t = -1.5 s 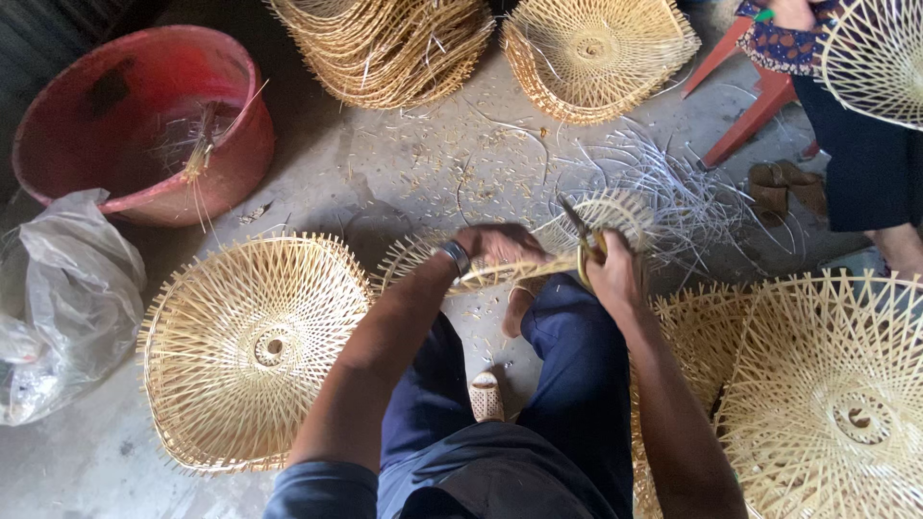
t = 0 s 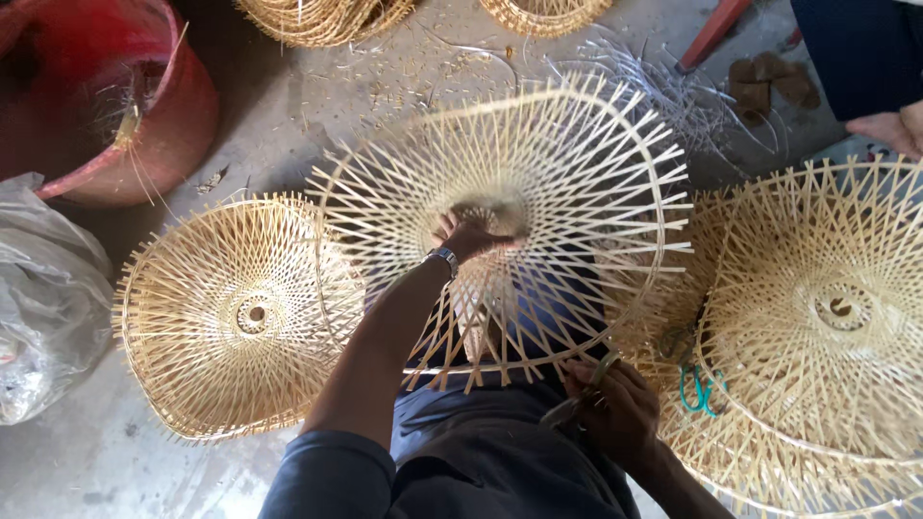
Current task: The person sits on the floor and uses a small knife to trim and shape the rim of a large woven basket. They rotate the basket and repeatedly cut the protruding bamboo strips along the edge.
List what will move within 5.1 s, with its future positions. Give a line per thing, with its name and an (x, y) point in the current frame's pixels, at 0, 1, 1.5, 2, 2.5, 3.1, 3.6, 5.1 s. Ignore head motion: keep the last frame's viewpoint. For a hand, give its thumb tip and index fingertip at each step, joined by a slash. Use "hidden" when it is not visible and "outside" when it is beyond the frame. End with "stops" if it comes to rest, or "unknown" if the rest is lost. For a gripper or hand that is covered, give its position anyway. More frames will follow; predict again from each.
large woven bamboo basket: (487, 223) (283, 168) (287, 180) (269, 178) (276, 174) (258, 215) (260, 234) (270, 240)
small yellow-handled scissors: (580, 395) (552, 286) (553, 256) (542, 263) (678, 263) (585, 320) (563, 294) (563, 294)
large green-handled scissors: (694, 385) (694, 385) (694, 385) (694, 385) (694, 385) (694, 385) (694, 385) (586, 326)
left hand: (520, 240)/(486, 226) (354, 167)/(295, 159) (351, 184)/(313, 186) (329, 192)/(265, 173) (320, 168)/(293, 186) (306, 220)/(272, 228) (290, 229)/(278, 250) (306, 240)/(280, 253)
right hand: (566, 387)/(582, 368) (549, 286)/(533, 289) (538, 263)/(541, 263) (521, 268)/(520, 279) (620, 285)/(636, 289) (545, 338)/(566, 344) (584, 352)/(591, 349) (540, 401)/(552, 405)

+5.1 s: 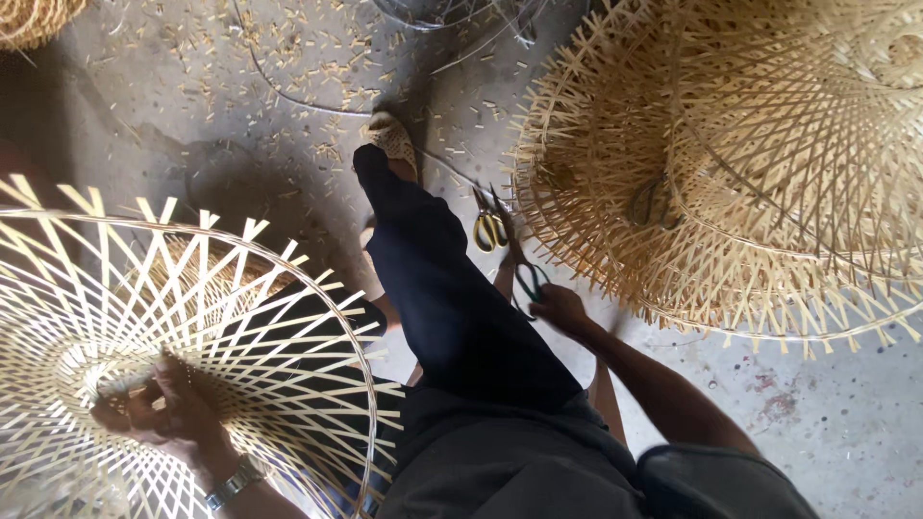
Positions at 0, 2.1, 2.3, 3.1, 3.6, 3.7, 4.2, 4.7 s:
large woven bamboo basket: (127, 386) hidden (159, 398) (129, 485) (134, 489) (134, 488) (124, 502) outside
large green-handled scissors: (518, 262) (525, 293) (525, 293) (481, 228) (490, 248) (489, 251) (475, 269) (454, 328)
small dark-handled scissors: (649, 199) (560, 243) (487, 251) (456, 151) stops
right hand: (526, 307)/(540, 301) (546, 257)/(550, 261) (494, 277)/(503, 279) (496, 270)/(518, 250) (518, 264)/(518, 263) (518, 275)/(520, 271) (498, 288)/(514, 294) (490, 286)/(507, 275)

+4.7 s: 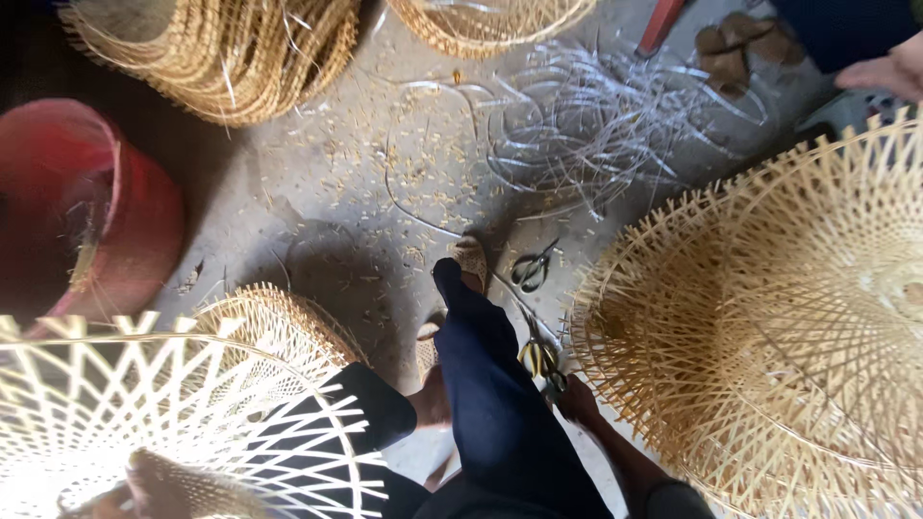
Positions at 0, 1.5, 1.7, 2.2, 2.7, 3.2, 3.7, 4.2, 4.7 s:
large woven bamboo basket: (115, 493) (56, 364) outside outside outside (23, 383) (31, 369) (27, 379) (30, 382)
large green-handled scissors: (549, 372) (410, 473) (413, 454) (419, 438) (406, 460) (364, 495) outside (345, 468) (328, 419)
left hand: (132, 448)/(137, 455) (171, 331)/(69, 336) (136, 329)/outside (106, 331)/(31, 348) (101, 345)/outside (149, 340)/(88, 352) (144, 339)/(97, 355) (147, 331)/(89, 357) (151, 341)/(100, 360)
right hand: (540, 382)/(556, 378) (469, 354)/(465, 329) (474, 351)/(470, 325) (477, 344)/(472, 319) (476, 348)/(471, 324) (467, 345)/(462, 327) (463, 355)/(458, 333) (446, 334)/(449, 308) (418, 309)/(428, 280)

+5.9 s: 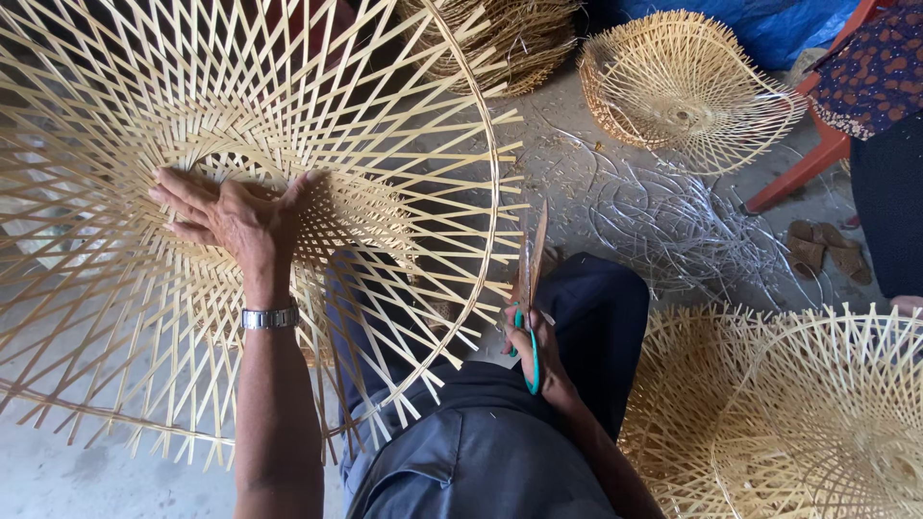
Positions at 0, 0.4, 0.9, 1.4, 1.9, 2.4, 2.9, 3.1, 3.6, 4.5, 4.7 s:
large woven bamboo basket: (231, 177) (238, 184) (245, 191) (251, 191) (268, 195) (263, 194) (259, 197) (264, 201) (261, 200) (269, 210) (267, 209)
large green-handled scissors: (524, 306) (522, 305) (522, 296) (538, 278) (535, 270) stops
left hand: (313, 177)/(269, 196) (320, 186)/(279, 207) (324, 189)/(283, 210) (329, 198)/(281, 204) (340, 210)/(295, 211) (342, 208)/(287, 204) (338, 216)/(286, 214) (339, 217)/(285, 214) (337, 218)/(286, 216) (345, 227)/(284, 222) (344, 226)/(285, 220)
right hand: (509, 327)/(507, 315) (507, 323)/(509, 313) (508, 311)/(512, 307) (524, 296)/(526, 282) (524, 289)/(528, 269) (525, 292)/(529, 272) (528, 293)/(533, 282) (528, 293)/(532, 280) (527, 294)/(531, 292) (525, 286)/(531, 278) (527, 287)/(533, 282)

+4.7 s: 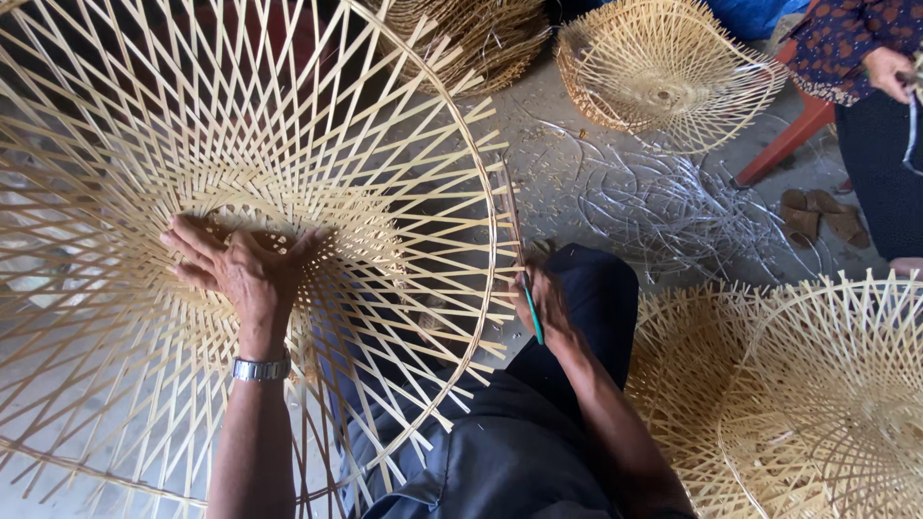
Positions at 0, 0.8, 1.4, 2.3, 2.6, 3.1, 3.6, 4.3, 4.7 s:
large green-handled scissors: (522, 265) (523, 270) (522, 270) (528, 271) (533, 264) (533, 260) (535, 257) (539, 231) (553, 239)
left hand: (322, 241)/(263, 240) (324, 240)/(262, 235) (323, 239)/(266, 241) (329, 246)/(268, 236) (332, 246)/(273, 231) (334, 246)/(271, 234) (332, 245)/(273, 233) (337, 244)/(277, 232) (339, 241)/(278, 227)
right hand: (514, 284)/(520, 278) (513, 279)/(517, 270) (513, 290)/(514, 279) (517, 286)/(521, 276) (525, 278)/(529, 258) (525, 279)/(528, 260) (526, 279)/(529, 265) (529, 249)/(535, 235) (548, 257)/(544, 243)

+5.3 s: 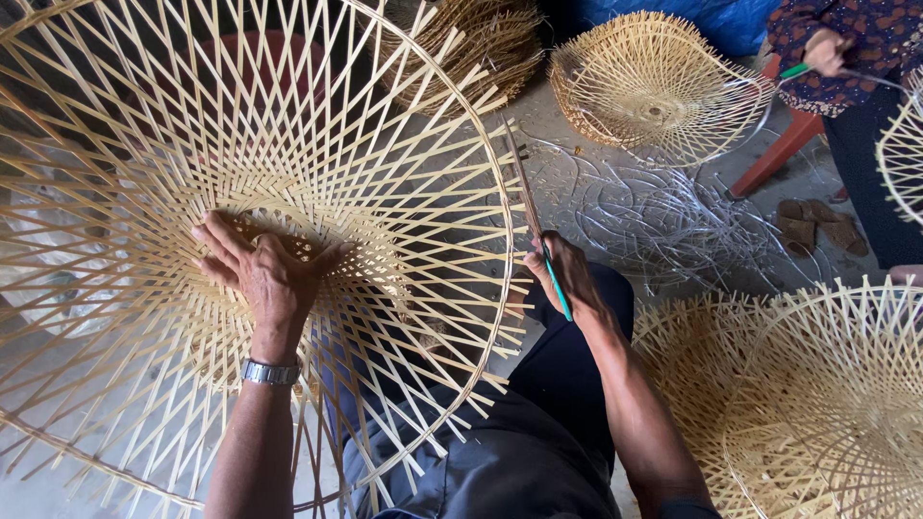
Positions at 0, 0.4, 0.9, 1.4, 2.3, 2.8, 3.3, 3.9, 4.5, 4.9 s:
large woven bamboo basket: (267, 235) (269, 236) (263, 213) (272, 207) (277, 211) (274, 208) (274, 201) (270, 206) (268, 205) (258, 197)
large green-handled scissors: (538, 238) (539, 239) (552, 247) (545, 232) (546, 230) (548, 233) (552, 240) (550, 237) (551, 240) (557, 255)
left hand: (344, 255)/(289, 236) (346, 256)/(292, 239) (341, 239)/(279, 220) (352, 241)/(286, 201) (358, 249)/(297, 210) (355, 245)/(291, 199) (358, 243)/(290, 199) (354, 247)/(284, 190) (349, 244)/(275, 192) (340, 235)/(267, 178)
right hand: (529, 256)/(536, 244) (528, 254)/(537, 248) (540, 259)/(547, 246) (533, 251)/(542, 236) (533, 244)/(543, 239) (534, 245)/(548, 249) (537, 247)/(552, 255) (542, 249)/(540, 250) (537, 244)/(547, 259) (546, 263)/(551, 269)

